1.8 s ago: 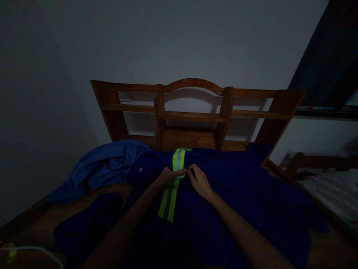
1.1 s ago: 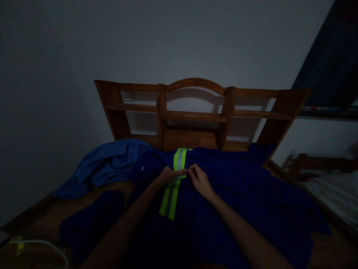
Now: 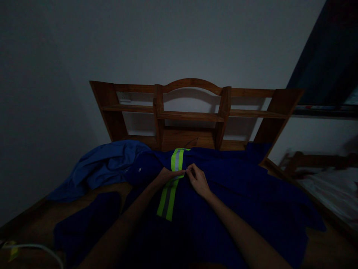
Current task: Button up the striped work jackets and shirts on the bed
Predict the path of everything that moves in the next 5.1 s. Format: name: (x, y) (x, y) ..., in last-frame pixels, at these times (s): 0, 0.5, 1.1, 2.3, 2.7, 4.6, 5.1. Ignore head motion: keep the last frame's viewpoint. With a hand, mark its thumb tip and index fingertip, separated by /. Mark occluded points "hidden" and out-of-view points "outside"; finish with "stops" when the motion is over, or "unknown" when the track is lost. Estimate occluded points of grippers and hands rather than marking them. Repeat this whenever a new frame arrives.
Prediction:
left hand: (184, 173)/(180, 164) (184, 173)/(180, 164) (184, 173)/(180, 164) (185, 173)/(181, 162) (183, 172)/(178, 160) (171, 156)/(176, 157) (185, 165)/(188, 176)

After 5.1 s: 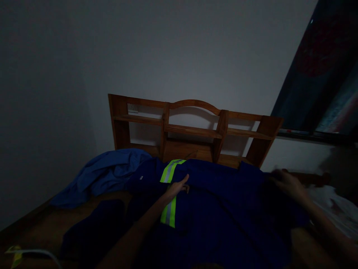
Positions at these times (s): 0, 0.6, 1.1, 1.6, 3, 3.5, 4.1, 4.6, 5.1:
left hand: (189, 175)/(191, 187) (189, 174)/(194, 179) (194, 185)/(194, 188) (195, 189)/(194, 194) (194, 185)/(193, 189) (194, 187)/(192, 190) (196, 189)/(194, 185) (196, 187)/(194, 186) (197, 188)/(195, 191)
right hand: (273, 170)/(275, 169) (251, 177)/(252, 172) (200, 185)/(200, 188) (201, 185)/(200, 190) (199, 186)/(198, 190) (199, 187)/(202, 192) (200, 185)/(201, 194) (202, 182)/(199, 195) (202, 182)/(199, 195)

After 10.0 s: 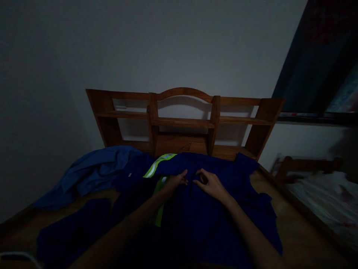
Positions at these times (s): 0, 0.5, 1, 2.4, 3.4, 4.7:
right hand: (195, 183)/(197, 177) (194, 183)/(196, 179) (194, 183)/(194, 182) (197, 182)/(197, 183) (196, 183)/(196, 186) (194, 182)/(195, 183)

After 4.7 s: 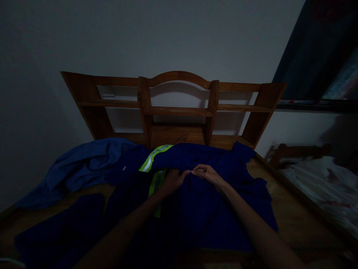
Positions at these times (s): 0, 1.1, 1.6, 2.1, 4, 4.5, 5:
left hand: (188, 171)/(187, 167) (190, 171)/(190, 170) (171, 157)/(168, 153) (186, 168)/(183, 160) (187, 162)/(191, 163) (199, 175)/(197, 173) (190, 168)/(191, 170)
right hand: (193, 172)/(194, 173) (194, 167)/(196, 172) (210, 154)/(208, 155) (213, 167)/(214, 170) (210, 167)/(208, 163) (210, 168)/(208, 159) unknown

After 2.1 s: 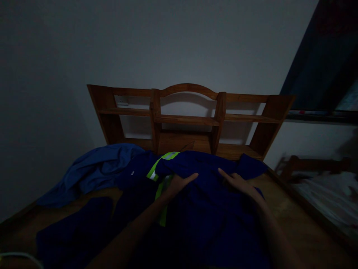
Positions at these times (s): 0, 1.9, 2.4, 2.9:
left hand: (193, 177)/(190, 169) (195, 172)/(199, 172) (206, 186)/(204, 183) (198, 177)/(199, 180)
right hand: (221, 178)/(221, 182) (217, 178)/(215, 174) (218, 179)/(216, 170) unknown

